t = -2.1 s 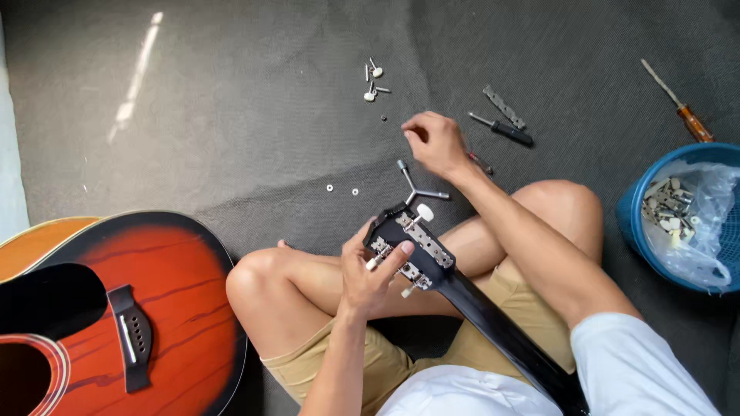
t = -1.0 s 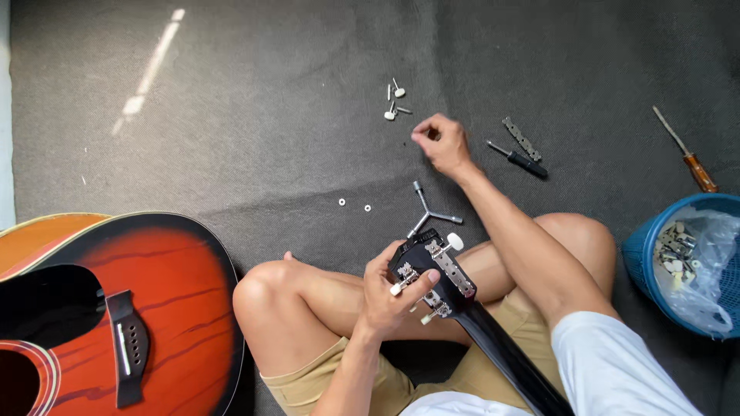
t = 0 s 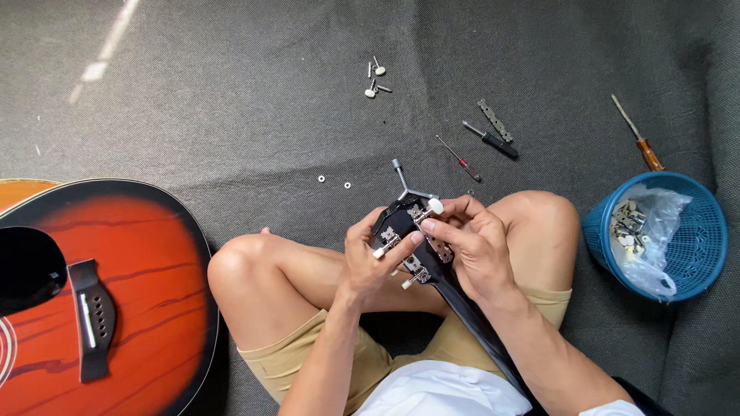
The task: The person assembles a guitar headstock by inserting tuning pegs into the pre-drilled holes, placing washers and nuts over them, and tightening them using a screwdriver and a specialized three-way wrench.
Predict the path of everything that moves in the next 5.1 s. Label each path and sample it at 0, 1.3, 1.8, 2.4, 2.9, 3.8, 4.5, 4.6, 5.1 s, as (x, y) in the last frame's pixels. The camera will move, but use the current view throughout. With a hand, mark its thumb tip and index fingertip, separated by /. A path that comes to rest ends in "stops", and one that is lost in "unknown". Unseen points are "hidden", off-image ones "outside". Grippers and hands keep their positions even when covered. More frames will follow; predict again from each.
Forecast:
black-handled screwdriver: (491, 140) (491, 140) (491, 140) (491, 140) (491, 140) (486, 139) (524, 139) (515, 184) (472, 224)
tiny dark screw: (384, 121) hidden hidden (422, 226) hidden hidden hidden hidden hidden
right hand: (424, 225)/(438, 217) (383, 129)/(386, 129) (470, 201)/(470, 208) (430, 227)/(427, 227) (417, 224)/(427, 209) (494, 150)/(498, 145) (529, 131)/(530, 129) (520, 185)/(527, 173) (465, 234)/(467, 215)

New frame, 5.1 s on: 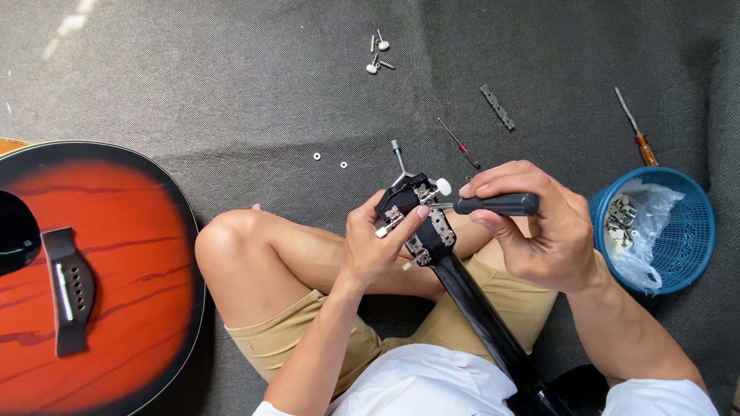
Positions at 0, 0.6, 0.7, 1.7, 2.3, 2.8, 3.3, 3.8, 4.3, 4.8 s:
black-handled screwdriver: (483, 206) (478, 212) (475, 223) (456, 239) (454, 240) (459, 237) (454, 243) (450, 240) (461, 235) (448, 240)
right hand: (481, 213)/(483, 194) (475, 223)/(475, 201) (474, 238)/(476, 218) (478, 262)/(484, 249) (467, 261)/(471, 252) (454, 255)/(506, 260) (467, 263)/(486, 251) (458, 259)/(476, 259) (458, 257)/(499, 251) (476, 250)/(468, 251)

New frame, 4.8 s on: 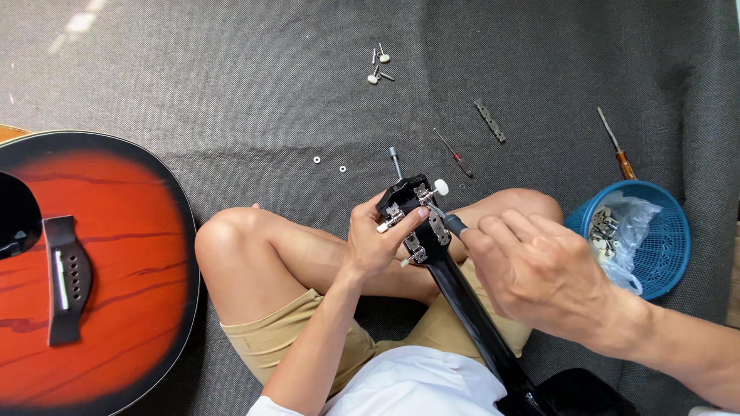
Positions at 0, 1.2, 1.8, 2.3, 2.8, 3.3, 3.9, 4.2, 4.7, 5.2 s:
black-handled screwdriver: (454, 225) (458, 231) (455, 225) (451, 229) (446, 223) (465, 222) (459, 107) (475, 120) stops
tuning peg with white knob: (373, 77) (373, 77) (373, 77) (373, 77) (373, 77) (373, 77) (373, 77) (373, 74) (424, 98) (450, 214)
left hand: (424, 211)/(421, 197) (425, 214)/(421, 205) (423, 214)/(420, 206) (424, 212)/(421, 204) (421, 212)/(419, 203) (427, 209)/(424, 199) (347, 160)/(361, 167) (359, 159)/(368, 163) (365, 176)/(372, 146) (452, 221)/(433, 170)
right hand: (479, 236)/(471, 238) (457, 255)/(485, 240) (465, 245)/(480, 244) (476, 253)/(461, 240) (487, 236)/(467, 234) (482, 241)/(469, 219) (454, 108)/(455, 100) (376, 82)/(374, 68) (419, 103)/(422, 102) (451, 218)/(451, 209)

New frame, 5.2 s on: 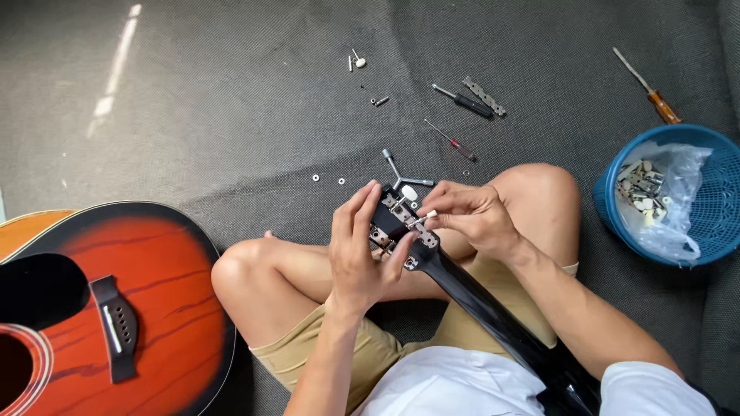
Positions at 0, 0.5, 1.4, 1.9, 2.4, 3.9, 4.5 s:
black guitar: (457, 282) (460, 286) (456, 287) (446, 283) (439, 277) (470, 288) (467, 288)
left hand: (414, 230)/(376, 186) (414, 231)/(381, 191) (410, 227)/(381, 186) (402, 227)/(376, 184) (354, 222)/(349, 177) (404, 228)/(406, 226) (407, 231)/(406, 236)
right hand: (425, 222)/(422, 213) (423, 221)/(421, 211) (419, 215)/(419, 210) (422, 216)/(409, 207) (414, 124)/(405, 126) (414, 218)/(412, 212) (413, 224)/(409, 208)

